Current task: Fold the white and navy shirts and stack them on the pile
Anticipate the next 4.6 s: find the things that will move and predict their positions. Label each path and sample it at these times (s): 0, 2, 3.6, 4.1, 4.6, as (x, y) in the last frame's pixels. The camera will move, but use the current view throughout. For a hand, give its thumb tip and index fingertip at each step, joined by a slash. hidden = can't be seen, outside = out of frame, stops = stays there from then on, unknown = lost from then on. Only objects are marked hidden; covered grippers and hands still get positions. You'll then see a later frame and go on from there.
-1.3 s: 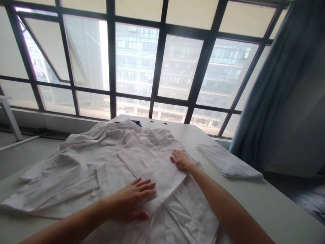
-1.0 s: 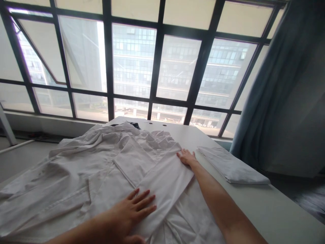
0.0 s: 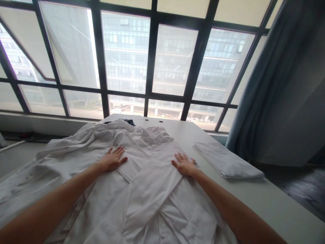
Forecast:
white button-up shirt: (150, 183) (166, 215) (160, 215) (159, 207) (164, 175)
left hand: (126, 158)/(125, 150) (150, 205)/(150, 187) (155, 208)/(156, 201) (165, 173)/(157, 174) (169, 137)/(166, 138)
right hand: (172, 161)/(176, 154) (189, 195)/(183, 185) (169, 215)/(162, 195) outside/(167, 192) (170, 215)/(163, 197)

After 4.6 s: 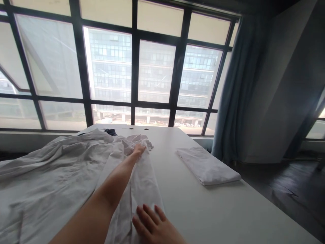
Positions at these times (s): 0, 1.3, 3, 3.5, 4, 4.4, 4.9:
white button-up shirt: (138, 190) (127, 206) outside (118, 215) (124, 211) (112, 224) (120, 225)
left hand: (148, 145)/(146, 147) (150, 160)/(149, 152) unknown
right hand: (137, 243)/(130, 220) outside/(128, 220) outside (144, 183)/(154, 195) (154, 178)/(158, 189) (155, 232)/(157, 196) outside/(163, 217)

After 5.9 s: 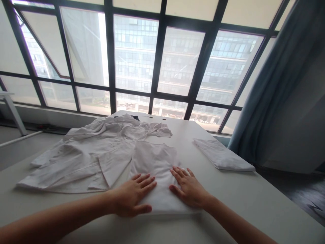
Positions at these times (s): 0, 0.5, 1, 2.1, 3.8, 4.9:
white button-up shirt: (160, 176) (159, 181) (161, 174) (166, 181) (230, 155) (225, 157)
left hand: (153, 210)/(158, 185) (151, 157)/(151, 149) (151, 154)/(150, 146) (153, 174)/(155, 166) (147, 169)/(147, 160) (126, 150)/(125, 151)
right hand: (168, 185)/(169, 171) (158, 158)/(159, 150) (161, 155)/(163, 148) (183, 165)/(188, 171) (212, 157)/(214, 159) unknown

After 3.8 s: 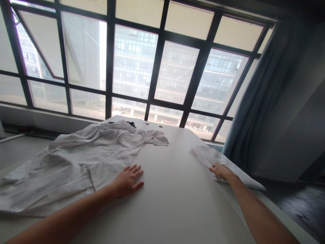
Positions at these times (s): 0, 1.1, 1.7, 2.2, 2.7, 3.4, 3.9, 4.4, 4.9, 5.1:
white button-up shirt: (81, 166) (76, 166) (93, 207) (131, 202) (129, 202) (133, 200) outside (149, 215) (148, 214) (150, 215)
left hand: (143, 183)/(144, 172) (121, 161)/(120, 162) outside (122, 183)/(123, 175) (127, 172)/(129, 161) (141, 229)/(143, 223) outside/(139, 243) outside outside (155, 232)/(160, 218)

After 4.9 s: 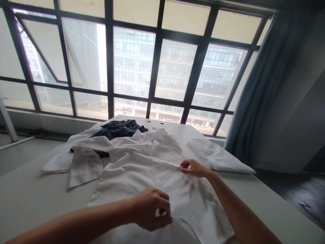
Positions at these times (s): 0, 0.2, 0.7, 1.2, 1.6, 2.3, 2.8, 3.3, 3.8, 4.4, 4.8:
white button-up shirt: (152, 183) (155, 185) (154, 189) (154, 180) (154, 183) stops
left hand: (170, 227)/(169, 226) (159, 203)/(163, 194) (150, 181)/(152, 173) (152, 161)/(151, 163) (153, 163)/(150, 163) (156, 159)/(152, 163) (155, 159)/(153, 163) (153, 159)/(152, 163) (154, 159)/(152, 163) (156, 158)/(152, 163) (154, 160)/(152, 159)
right hand: (180, 172)/(181, 169) (184, 177)/(181, 167) (174, 174)/(176, 171) (157, 155)/(156, 155) (153, 160)/(157, 164) (154, 159)/(155, 162) (154, 162)/(155, 163) (154, 160)/(155, 162) (154, 161)/(154, 162) (153, 161)/(155, 164) (157, 160)/(158, 162)

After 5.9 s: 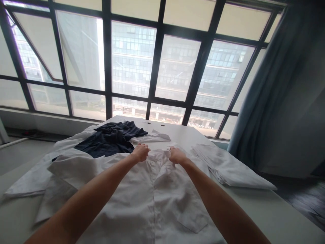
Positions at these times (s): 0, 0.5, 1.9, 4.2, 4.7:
white button-up shirt: (152, 202) (152, 201) (151, 211) stops
left hand: (148, 155)/(149, 155) (148, 149)/(147, 150) (142, 160)/(140, 159) unknown
right hand: (170, 160)/(169, 152) (164, 157)/(167, 151) (168, 151)/(172, 156) (170, 154)/(169, 150) (161, 160)/(162, 159)

